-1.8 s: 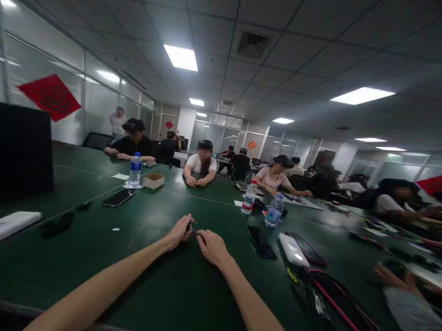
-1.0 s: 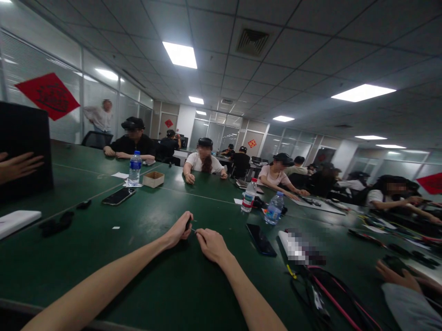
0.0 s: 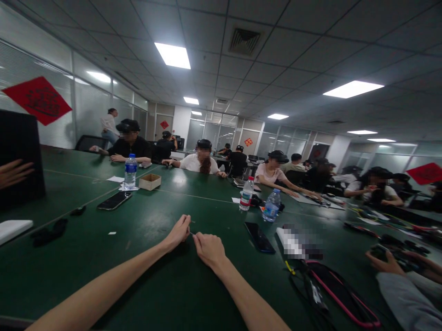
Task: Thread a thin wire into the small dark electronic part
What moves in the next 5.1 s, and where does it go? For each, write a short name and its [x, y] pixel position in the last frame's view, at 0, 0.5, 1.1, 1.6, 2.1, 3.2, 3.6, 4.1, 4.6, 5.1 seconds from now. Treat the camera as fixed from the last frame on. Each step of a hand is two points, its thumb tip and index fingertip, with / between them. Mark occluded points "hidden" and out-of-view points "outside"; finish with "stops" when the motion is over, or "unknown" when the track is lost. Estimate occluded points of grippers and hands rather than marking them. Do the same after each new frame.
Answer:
right hand: [195, 235]/[198, 241] [195, 235]/[198, 241] [194, 242]/[192, 236] [192, 239]/[191, 232] [193, 236]/[195, 240] [192, 234]/[195, 238] [194, 231]/[196, 236] [199, 231]/[199, 236] [195, 234]/[197, 239] [194, 235]/[196, 239]

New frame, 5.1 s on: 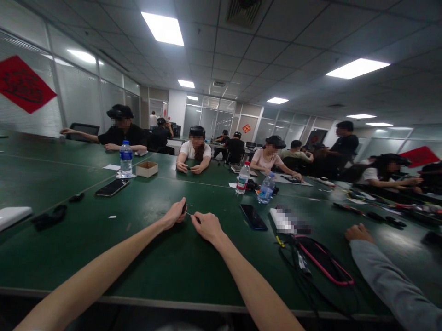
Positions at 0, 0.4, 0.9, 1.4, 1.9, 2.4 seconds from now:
thin metal wire tool with black handle: [192, 215] [193, 215] [192, 214] [191, 216] [189, 214] [211, 207]
right hand: [192, 216]/[195, 219] [193, 215]/[195, 219] [192, 215]/[195, 219] [191, 217]/[195, 221] [192, 211]/[193, 218] [210, 207]/[210, 214]

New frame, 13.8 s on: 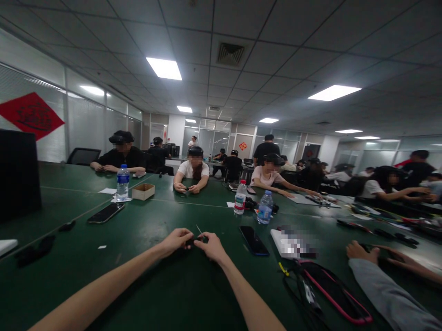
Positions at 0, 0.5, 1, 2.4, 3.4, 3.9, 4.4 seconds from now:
small dark electronic part: [192, 240] [193, 237] [191, 225] [182, 213] [180, 213] [180, 217] [180, 217]
thin metal wire tool with black handle: [202, 235] [204, 233] [203, 222] [188, 219] [188, 222] stops
left hand: [195, 233]/[195, 237] [193, 237]/[190, 235] [194, 225]/[190, 224] [183, 208]/[184, 209] [182, 207]/[185, 210] [183, 209]/[184, 212] [184, 210]/[183, 213]
right hand: [195, 240]/[197, 238] [196, 236]/[200, 237] [197, 224]/[200, 226] [189, 221]/[188, 215] [187, 223]/[186, 222] [186, 224]/[187, 224] [187, 224]/[189, 225]

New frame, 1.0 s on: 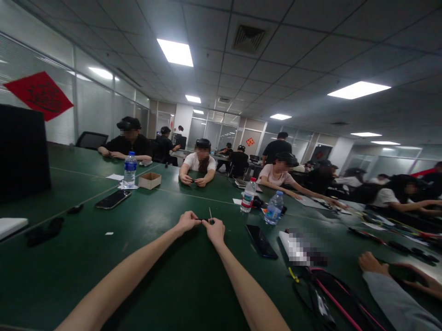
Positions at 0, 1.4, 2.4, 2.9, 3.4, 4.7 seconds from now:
small dark electronic part: [199, 221] [190, 207] [189, 208] stops
thin metal wire tool with black handle: [211, 219] [197, 215] [196, 217] [195, 219] [195, 218] [200, 217]
left hand: [202, 221]/[198, 220] [192, 203]/[192, 203] [191, 202]/[193, 204] [192, 203]/[192, 207] [192, 204]/[191, 207] [195, 206]/[194, 210]
right hand: [205, 220]/[208, 223] [197, 217]/[197, 210] [195, 218]/[194, 217] [195, 220]/[195, 219] [195, 220]/[197, 221] [201, 217]/[202, 217]

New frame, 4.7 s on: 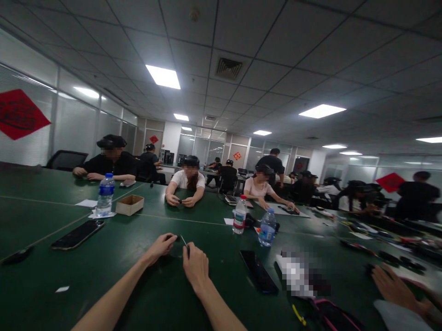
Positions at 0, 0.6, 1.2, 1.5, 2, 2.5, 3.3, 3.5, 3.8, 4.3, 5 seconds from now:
thin metal wire tool with black handle: [186, 246] [182, 251] [185, 246] [184, 248] [182, 252] [181, 255] [181, 253] [181, 253] [181, 253] [182, 251] [195, 241]
left hand: [181, 234]/[180, 238] [182, 235]/[175, 246] [173, 226]/[173, 237] [172, 225]/[172, 235] [174, 226]/[175, 236] [175, 227]/[174, 242] [175, 228]/[174, 242] [176, 228]/[175, 243] [177, 230]/[175, 242] stops
right hand: [188, 247]/[190, 246] [181, 253]/[182, 250] [186, 250]/[185, 245] [185, 252]/[184, 246] [182, 253]/[182, 253] [181, 255]/[182, 256] [181, 253]/[183, 257] [181, 254]/[183, 257] [180, 253]/[183, 257] [182, 251]/[183, 256] [194, 242]/[191, 248]

